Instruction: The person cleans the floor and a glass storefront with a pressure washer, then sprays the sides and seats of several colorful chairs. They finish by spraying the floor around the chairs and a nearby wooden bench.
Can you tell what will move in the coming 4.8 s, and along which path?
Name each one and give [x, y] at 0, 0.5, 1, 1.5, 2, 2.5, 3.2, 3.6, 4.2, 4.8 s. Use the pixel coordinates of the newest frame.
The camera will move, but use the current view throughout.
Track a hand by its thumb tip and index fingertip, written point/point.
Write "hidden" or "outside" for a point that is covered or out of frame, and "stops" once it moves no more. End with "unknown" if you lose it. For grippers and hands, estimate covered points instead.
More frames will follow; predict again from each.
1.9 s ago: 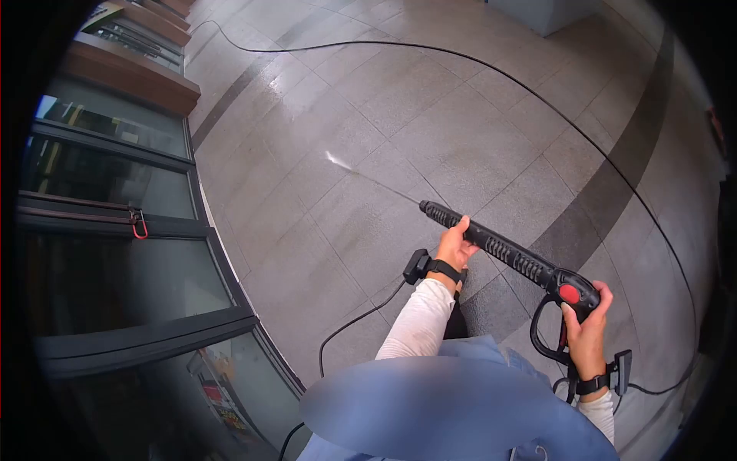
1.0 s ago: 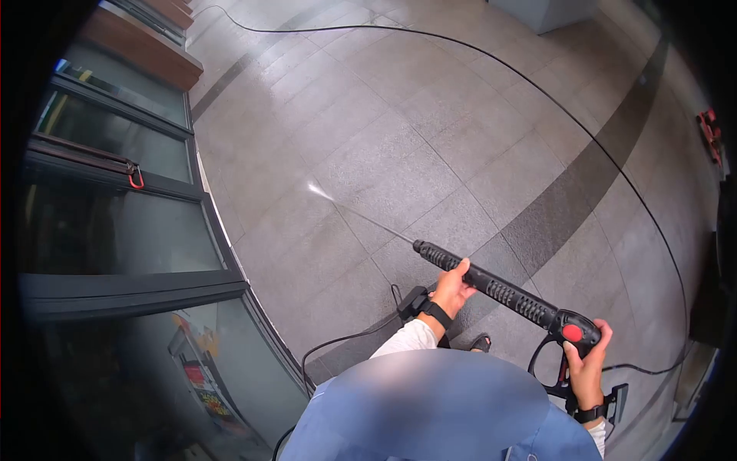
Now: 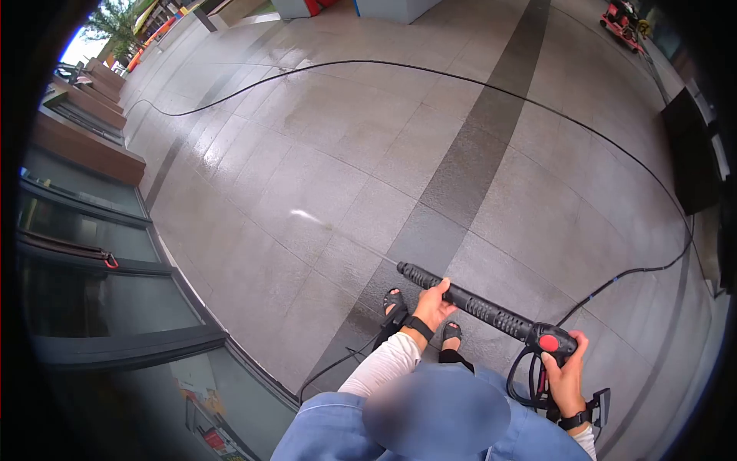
black pressure washer spray gun: [478, 307] [459, 281] [529, 279] [409, 290] [251, 260] [213, 228] [191, 153] [161, 134] [153, 125] [156, 124]
left hand: [448, 280]/[451, 284] [427, 257]/[431, 261] [508, 254]/[510, 261] [388, 269]/[395, 272] [249, 247]/[260, 248] [214, 223]/[220, 222] [197, 166]/[201, 164] [166, 148]/[169, 146] [153, 133]/[155, 132] [156, 128]/[160, 130]
right hand: [548, 354]/[572, 331] [528, 322]/[551, 299] [597, 366]/[621, 346] [517, 337]/[541, 303] [290, 270]/[287, 225] [230, 215]/[226, 175] [197, 114]/[194, 93] [166, 102]/[163, 86] [163, 105]/[164, 89] [166, 113]/[167, 96]

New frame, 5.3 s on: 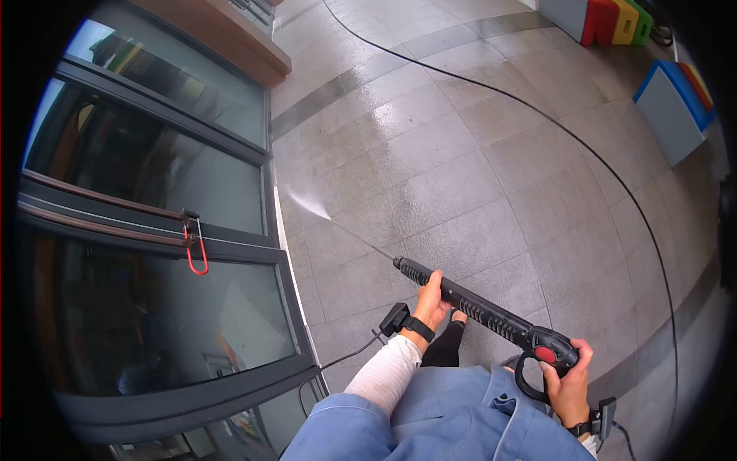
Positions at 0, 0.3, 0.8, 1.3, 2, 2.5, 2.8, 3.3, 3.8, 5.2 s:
black pressure washer spray gun: [472, 304] [493, 286] [503, 306] [481, 299] [518, 346] [490, 366] [563, 348] [541, 375] [553, 397] [546, 441]
left hand: [442, 270]/[446, 276] [472, 255]/[472, 263] [486, 277]/[487, 282] [459, 263]/[461, 269] [506, 309]/[505, 313] [463, 330]/[466, 336] [564, 313]/[557, 318] [522, 331]/[523, 336] [539, 350]/[536, 353] [557, 408]/[550, 411]
right hand: [551, 366]/[582, 341] [548, 365]/[574, 348] [556, 370]/[580, 353] [535, 362]/[561, 344] [539, 416]/[562, 408] [537, 412]/[559, 400] [548, 431]/[567, 433] [562, 439]/[585, 433] [567, 458]/[589, 453] outside

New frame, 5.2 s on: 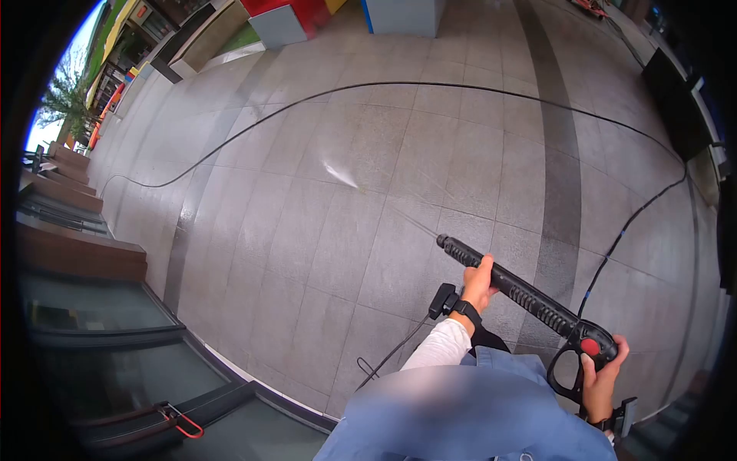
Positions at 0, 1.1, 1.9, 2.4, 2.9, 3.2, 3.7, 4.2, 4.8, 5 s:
black pressure washer spray gun: [517, 290] [507, 231] [490, 106] [424, 108] [454, 62] [345, 84] [458, 39] [439, 43] [407, 18] [395, 15]
left hand: [489, 259]/[492, 268] [466, 228]/[470, 235] [474, 104]/[477, 115] [404, 119]/[410, 125] [441, 60]/[446, 70] [328, 97]/[333, 101] [444, 37]/[450, 47] [428, 52]/[432, 59] [398, 27]/[403, 32] [383, 24]/[390, 28]
right hand: [586, 359]/[613, 338] [581, 234]/[592, 208] [551, 129]/[574, 112] [489, 91]/[504, 74] [510, 68]/[529, 54] [404, 62]/[414, 43] [512, 39]/[529, 25] [482, 30]/[494, 19] [443, 0]/outside [435, 1]/outside

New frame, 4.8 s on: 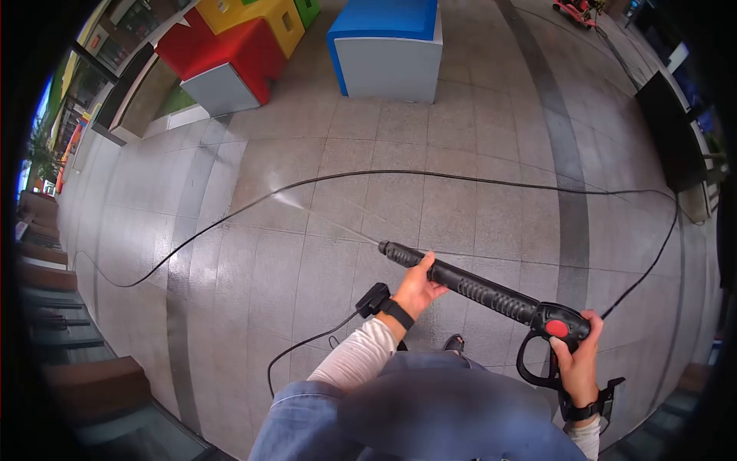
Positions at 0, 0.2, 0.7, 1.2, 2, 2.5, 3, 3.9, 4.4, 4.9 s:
black pressure washer spray gun: [470, 286] [452, 288] [581, 293] [594, 305] [426, 183] [472, 246] [476, 255] [328, 294] [435, 233] [455, 285]
left hand: [437, 254]/[445, 262] [413, 258]/[425, 262] [568, 256]/[566, 264] [582, 261]/[580, 271] [372, 140]/[387, 153] [423, 193]/[434, 199] [437, 217]/[444, 223] [303, 288]/[310, 289] [405, 211]/[411, 217] [421, 260]/[426, 264]
right hand: [562, 344]/[589, 318] [550, 339]/[576, 312] [626, 399]/[650, 386] [617, 423]/[647, 418] [594, 338]/[641, 305] [603, 359]/[639, 336] [583, 342]/[613, 313] [401, 289]/[411, 254] [516, 290]/[544, 267] [536, 336]/[560, 312]

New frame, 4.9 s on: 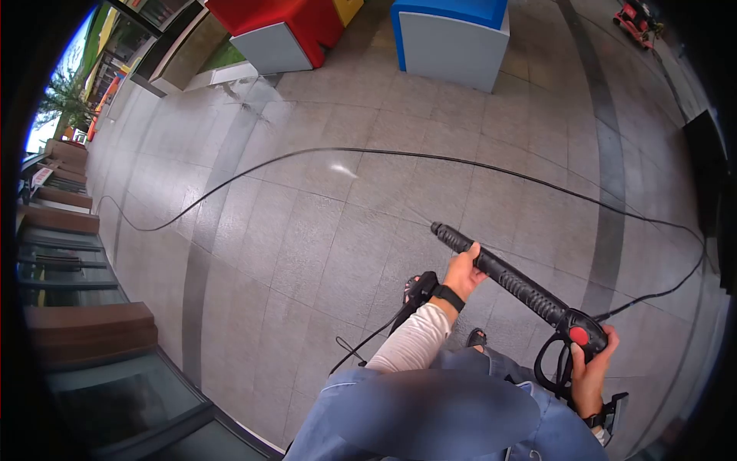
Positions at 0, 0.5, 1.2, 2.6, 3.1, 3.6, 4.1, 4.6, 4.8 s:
black pressure washer spray gun: [509, 279] [491, 368] [488, 444] [479, 353] [381, 367] [321, 312] [283, 294] [270, 224] [237, 240]
left hand: [476, 247]/[479, 252] [448, 341]/[454, 341] [477, 407]/[483, 409] [460, 300]/[469, 305] [358, 329]/[368, 331] [308, 277]/[319, 278] [274, 265]/[286, 265] [267, 206]/[280, 207] [233, 245]/[246, 241]
right hand: [579, 345]/[606, 325] [572, 386]/[589, 359] outside outside [469, 442]/[497, 433] [393, 403]/[414, 387] [322, 362]/[330, 338] [305, 272]/[313, 222] [271, 232]/[276, 181]

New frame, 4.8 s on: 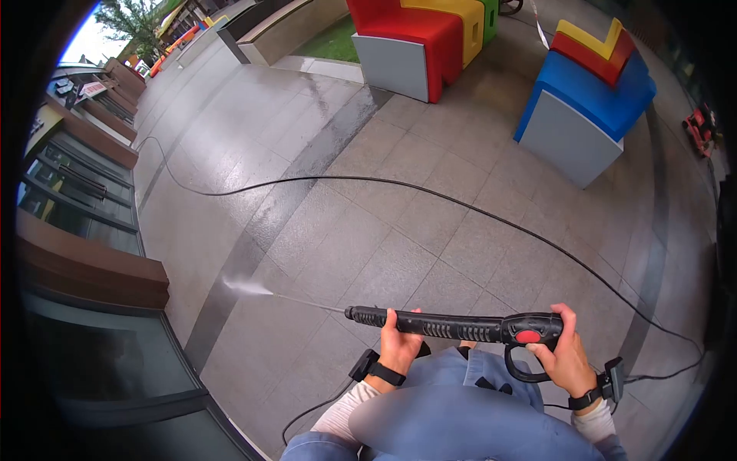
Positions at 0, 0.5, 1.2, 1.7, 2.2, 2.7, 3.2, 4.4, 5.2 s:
black pressure washer spray gun: [438, 325] [564, 211] [525, 189] [438, 179] [478, 165] [522, 195] [516, 187] [384, 283] [375, 195]
left hand: [391, 309]/[408, 309] [535, 172]/[546, 184] [500, 163]/[514, 175] [404, 155]/[423, 161] [441, 131]/[461, 140] [492, 159]/[507, 169] [478, 147]/[495, 157] [345, 288]/[364, 280] [344, 184]/[359, 187]
right hand: [536, 352]/[562, 314] [626, 308]/[653, 289] [593, 285]/[636, 271] [555, 252]/[584, 217] [585, 275]/[615, 251] [608, 297]/[647, 277] [614, 296]/[648, 277] [473, 268]/[476, 228] [459, 231]/[475, 203]

